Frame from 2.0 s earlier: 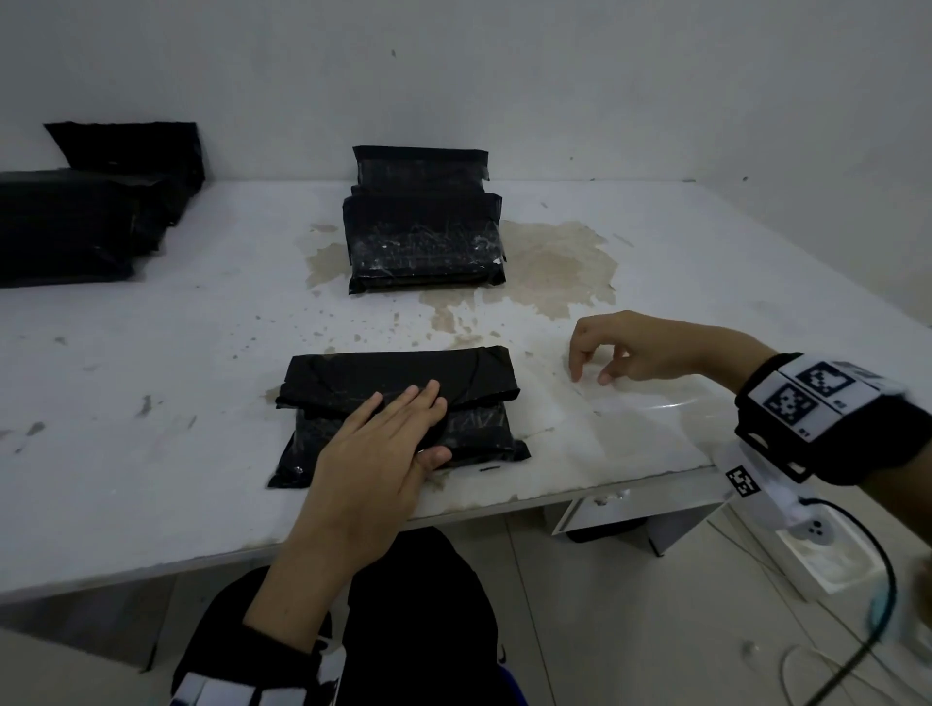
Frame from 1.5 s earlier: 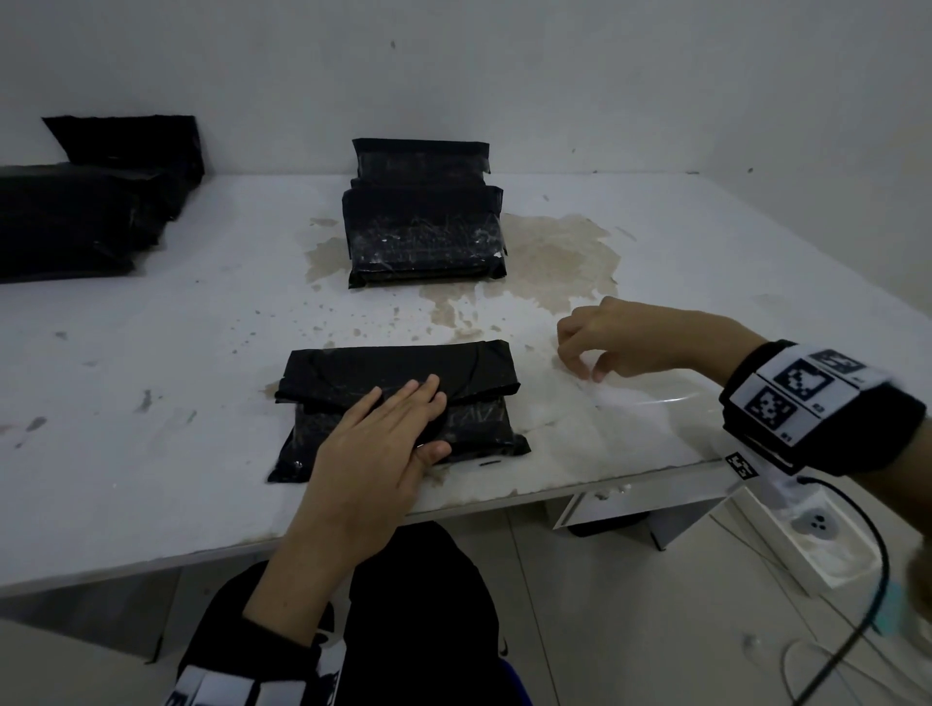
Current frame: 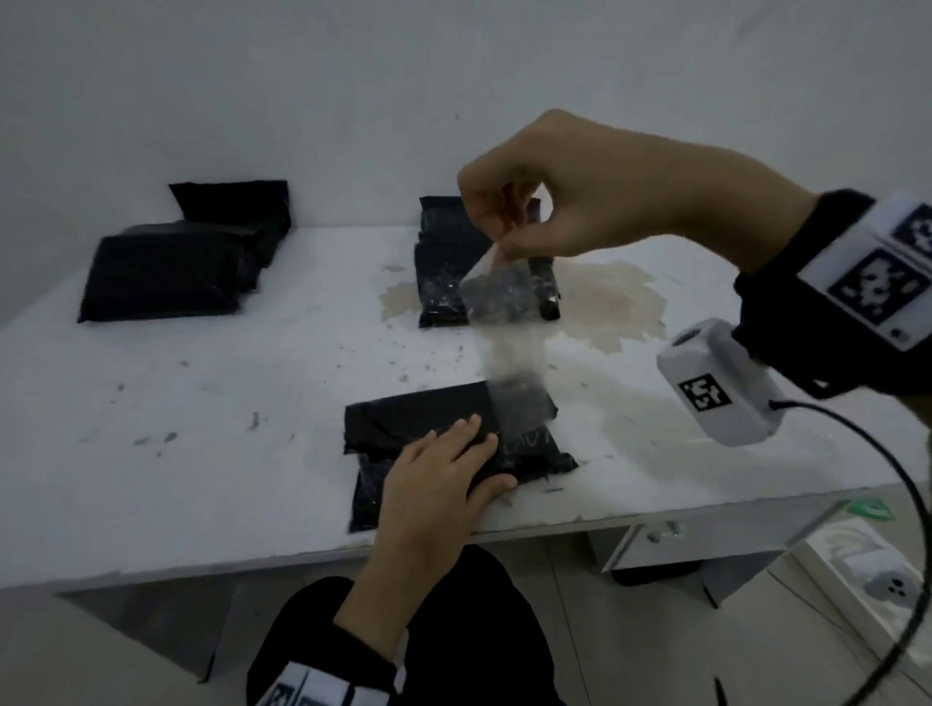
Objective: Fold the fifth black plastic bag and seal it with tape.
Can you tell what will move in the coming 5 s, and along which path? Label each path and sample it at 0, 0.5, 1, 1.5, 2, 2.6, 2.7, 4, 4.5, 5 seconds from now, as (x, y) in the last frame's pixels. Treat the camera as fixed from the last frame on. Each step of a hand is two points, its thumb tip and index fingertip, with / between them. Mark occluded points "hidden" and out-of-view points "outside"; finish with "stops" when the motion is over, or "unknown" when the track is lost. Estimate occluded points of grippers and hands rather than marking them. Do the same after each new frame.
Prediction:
clear tape strip: (510, 349) (333, 309) (419, 423) (432, 431) (430, 442) (434, 454) (434, 455) (400, 469) (396, 473) (390, 478)
left hand: (518, 474)/(497, 458) (478, 450)/(457, 446) (392, 426)/(353, 374) (414, 429)/(446, 411) (394, 443)/(401, 461) (379, 460)/(389, 509) (377, 460)/(381, 519) (332, 460)/(339, 476) (328, 468)/(325, 484) (323, 473)/(323, 481)
right hand: (488, 252)/(505, 240) (420, 205)/(469, 209) (516, 386)/(530, 409) (524, 406)/(531, 424) (521, 402)/(530, 422) (517, 406)/(527, 427) (516, 407)/(527, 427) (484, 417)/(506, 432) stops

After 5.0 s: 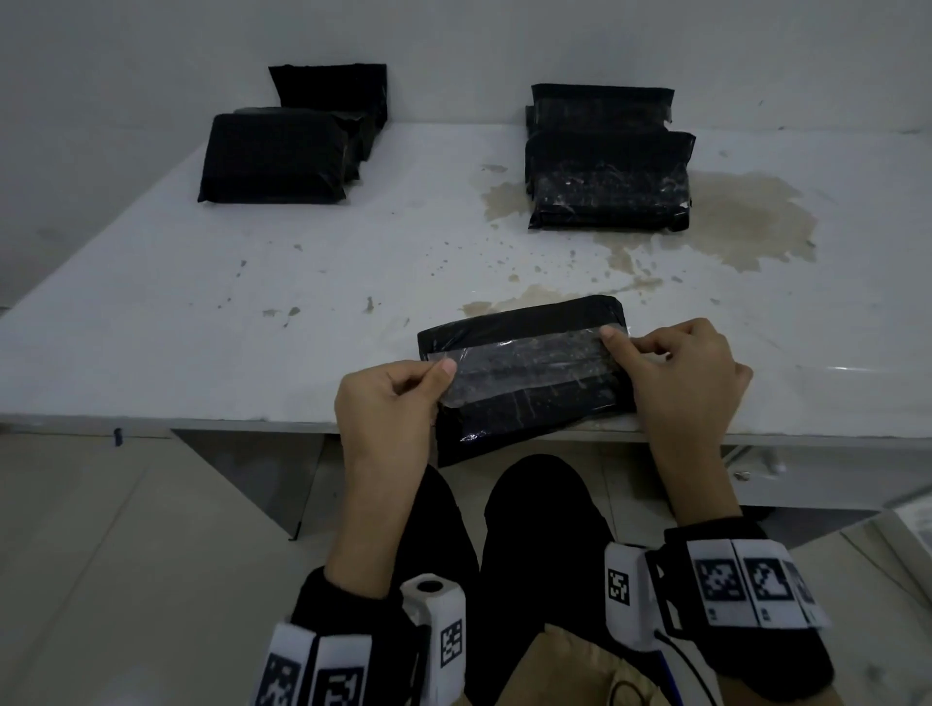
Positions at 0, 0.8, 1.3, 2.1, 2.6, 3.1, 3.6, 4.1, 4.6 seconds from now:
left hand: (451, 354)/(458, 359) (450, 364)/(446, 365) (451, 363)/(443, 372) (444, 362)/(429, 380) (503, 346)/(469, 427) (468, 343)/(438, 396) (528, 340)/(452, 390) (546, 366)/(451, 397) (440, 371)/(430, 414)
right hand: (610, 322)/(626, 343) (608, 322)/(623, 343) (608, 324)/(622, 342) (610, 325)/(634, 304) (618, 318)/(613, 341) (574, 338)/(609, 343) (532, 334)/(613, 328) (516, 388)/(609, 350) (634, 363)/(620, 342)

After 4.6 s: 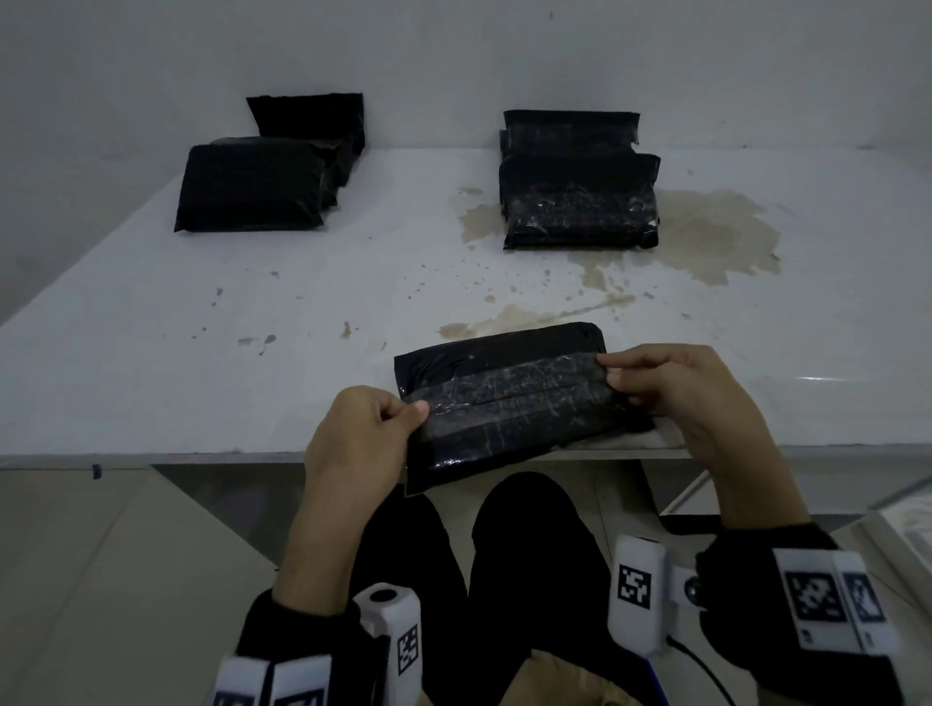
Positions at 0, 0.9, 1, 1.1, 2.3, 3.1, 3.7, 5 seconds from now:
small folded black plastic bag: (510, 403) (501, 397) (499, 396) (500, 398) (499, 390) (505, 397) (510, 392) (390, 95)
clear tape strip: (508, 392) (495, 389) (494, 389) (493, 391) (496, 381) (508, 390) (511, 386) (390, 89)
left hand: (418, 394)/(409, 437) (391, 378)/(369, 328) (355, 372)/(347, 335) (395, 360)/(383, 348) (509, 379)/(443, 447) (480, 361)/(415, 406) (499, 378)/(430, 428) (353, 105)/(349, 114)
right hand: (609, 379)/(594, 359) (578, 351)/(589, 328) (579, 350)/(588, 331) (579, 351)/(586, 330) (489, 390)/(580, 346) (553, 340)/(594, 333) (561, 333)/(606, 350) (451, 114)/(453, 105)

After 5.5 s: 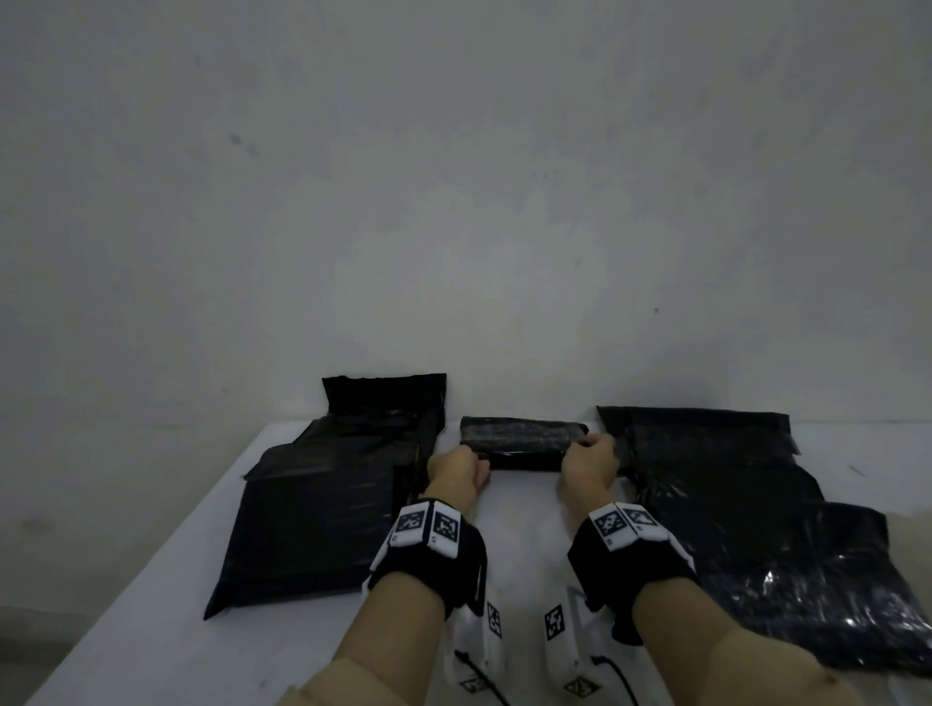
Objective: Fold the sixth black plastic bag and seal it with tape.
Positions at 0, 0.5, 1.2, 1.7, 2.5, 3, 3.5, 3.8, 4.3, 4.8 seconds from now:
black plastic bag with open flap: (310, 533) (310, 533) (331, 545) (426, 688) outside outside hidden hidden hidden hidden
left hand: (469, 461)/(461, 451) (474, 458)/(479, 452) (256, 543)/(222, 539) (344, 571)/(352, 557) outside outside unknown
right hand: (577, 449)/(582, 440) (550, 461)/(552, 438) (399, 522)/(410, 542) outside/(538, 650) outside outside unknown

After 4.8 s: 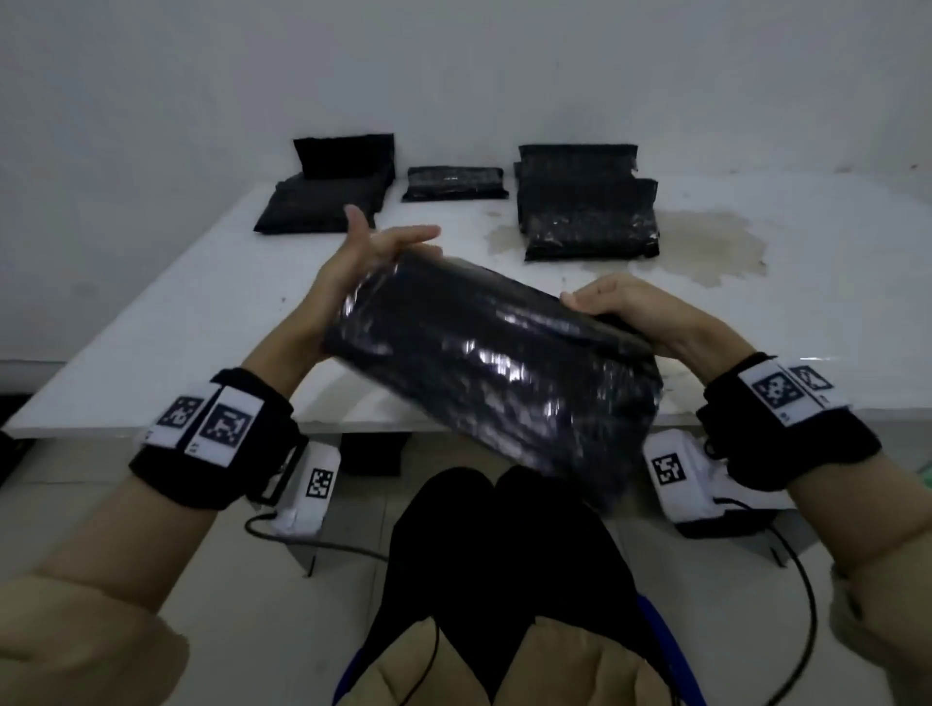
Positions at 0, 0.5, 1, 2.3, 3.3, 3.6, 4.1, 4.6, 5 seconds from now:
black plastic bag with open flap: (502, 371) (501, 265) (497, 278) (510, 249) (511, 253) (508, 254) (512, 241) stops
left hand: (362, 194)/(444, 236) (411, 187)/(443, 180) (438, 211)/(452, 222) (480, 145)/(482, 141) (445, 163)/(450, 153) (453, 168)/(467, 162) (472, 148)/(418, 179) (430, 160)/(425, 174) (458, 104)/(438, 141)
right hand: (541, 304)/(564, 339) (524, 279)/(530, 300) (553, 295)/(562, 152) (544, 129)/(543, 133) (558, 151)/(545, 159) (532, 153)/(537, 158) (606, 161)/(630, 154) (618, 145)/(628, 149) (603, 157)/(619, 149)

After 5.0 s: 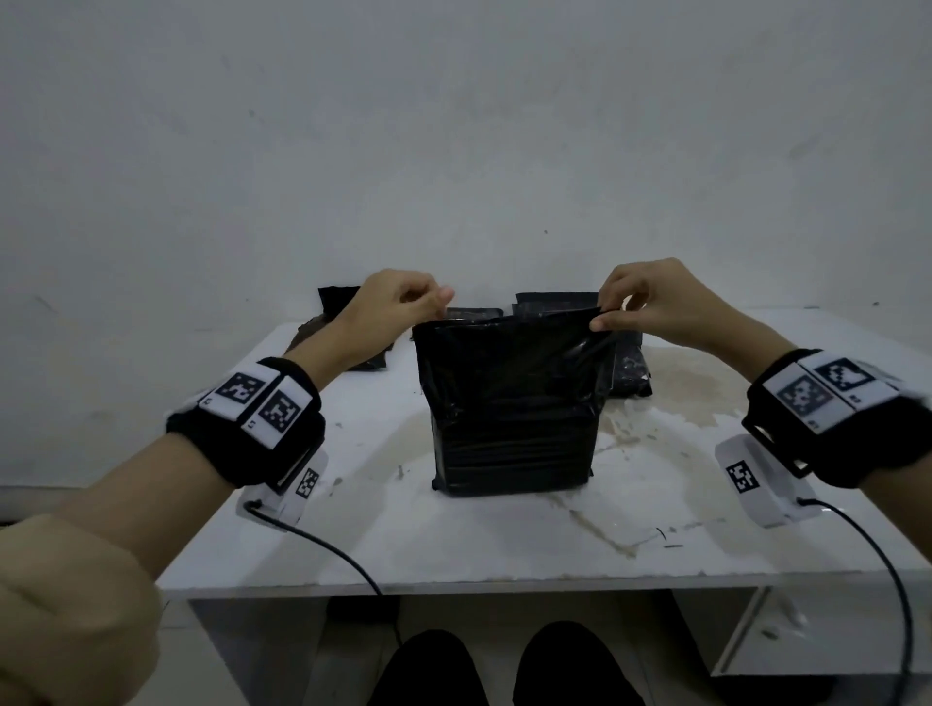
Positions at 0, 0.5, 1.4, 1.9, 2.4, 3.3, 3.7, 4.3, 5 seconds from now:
black plastic bag with open flap: (514, 403) (513, 398) (503, 380) (504, 380) (507, 380) (500, 373) stops
left hand: (461, 294)/(444, 317) (473, 316)/(472, 315) (431, 321)/(433, 313) (431, 312)/(446, 313) (447, 321)/(418, 318) (442, 294)/(429, 298) (446, 300)/(445, 290) (489, 299)/(491, 302) (476, 297)/(485, 299)
right hand: (587, 329)/(600, 323) (543, 292)/(568, 292) (569, 300)/(555, 306) (578, 313)/(590, 309) (580, 300)/(591, 301) (583, 290)/(585, 295) (580, 290)/(570, 288) (566, 295)/(565, 296) (547, 301)/(559, 289)

